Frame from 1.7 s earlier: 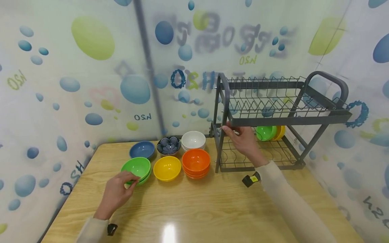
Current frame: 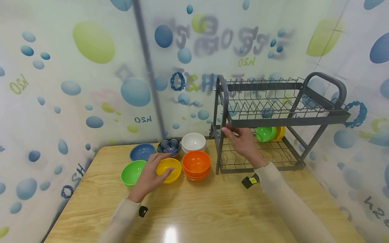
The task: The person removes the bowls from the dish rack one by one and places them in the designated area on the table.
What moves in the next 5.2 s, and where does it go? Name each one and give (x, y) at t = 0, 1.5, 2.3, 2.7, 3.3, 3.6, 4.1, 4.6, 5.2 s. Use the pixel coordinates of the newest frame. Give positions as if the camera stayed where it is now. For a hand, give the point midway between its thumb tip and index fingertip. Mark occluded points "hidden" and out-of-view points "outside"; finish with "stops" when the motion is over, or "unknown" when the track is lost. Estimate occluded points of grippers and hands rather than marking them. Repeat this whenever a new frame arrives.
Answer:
green plastic bowl: (266, 134) (266, 134) (261, 134) (261, 134) (264, 134) (264, 134) (264, 128) (256, 130) (250, 134)
left hand: (169, 163) (220, 125) (222, 128) stops
right hand: (220, 128) (236, 132) (262, 139) (265, 141) (266, 139) (267, 138) (266, 134) (261, 136) (256, 142)

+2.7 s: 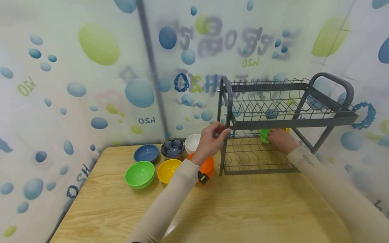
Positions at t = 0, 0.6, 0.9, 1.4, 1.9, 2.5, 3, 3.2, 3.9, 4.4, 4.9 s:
green plastic bowl: (266, 136) (268, 135) (268, 135) (269, 129) (260, 131) (254, 136) (253, 140) (253, 143) (242, 150) (229, 158) (218, 160)
left hand: (226, 130) (227, 130) (226, 130) (226, 130) (226, 130) (226, 130) (225, 130) (224, 130) (216, 148) (220, 170) (210, 176)
right hand: (270, 142) (270, 141) (272, 139) (271, 135) (265, 137) (261, 143) (262, 151) (262, 153) (255, 162) (241, 166) (231, 167)

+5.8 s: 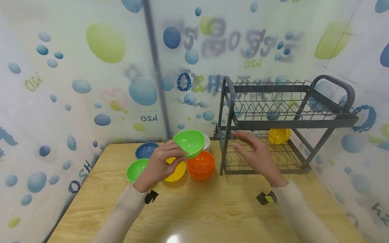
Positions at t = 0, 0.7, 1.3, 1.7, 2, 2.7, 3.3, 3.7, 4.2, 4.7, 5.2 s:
green plastic bowl: (189, 143) (158, 143) (141, 153) (139, 164) (139, 167) stops
left hand: (184, 158) (156, 156) (141, 166) (140, 175) (141, 178) (143, 180) (150, 172) (156, 165) (170, 158) (191, 152) (207, 143)
right hand: (230, 140) (227, 130) stops

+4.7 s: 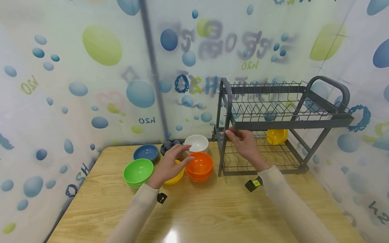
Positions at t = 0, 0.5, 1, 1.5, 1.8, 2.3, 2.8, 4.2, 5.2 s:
yellow plastic bowl: (277, 136) (277, 136) (277, 136) (277, 136) (271, 138) (272, 137) (272, 136) (270, 128) (254, 132)
left hand: (189, 153) (205, 144) (218, 133) (225, 128) (227, 130) (227, 130) stops
right hand: (223, 131) (225, 133) (237, 138) (255, 140) (264, 141) (275, 142) (274, 141) (270, 133) (260, 138)

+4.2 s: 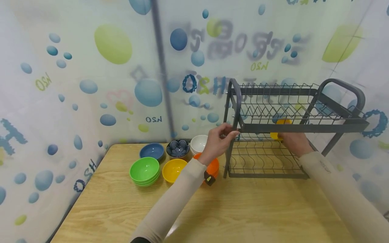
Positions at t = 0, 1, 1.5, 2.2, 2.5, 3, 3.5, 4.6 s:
yellow plastic bowl: (279, 130) (262, 134) (261, 141) (242, 159) (234, 164) (223, 166) (214, 159) (178, 154)
left hand: (234, 132) (231, 132) (218, 135) (223, 163) (227, 177) (218, 182) (207, 176) (177, 168)
right hand: (278, 136) (268, 141) (268, 149) (251, 169) (243, 175) (233, 176) (226, 166) (231, 131)

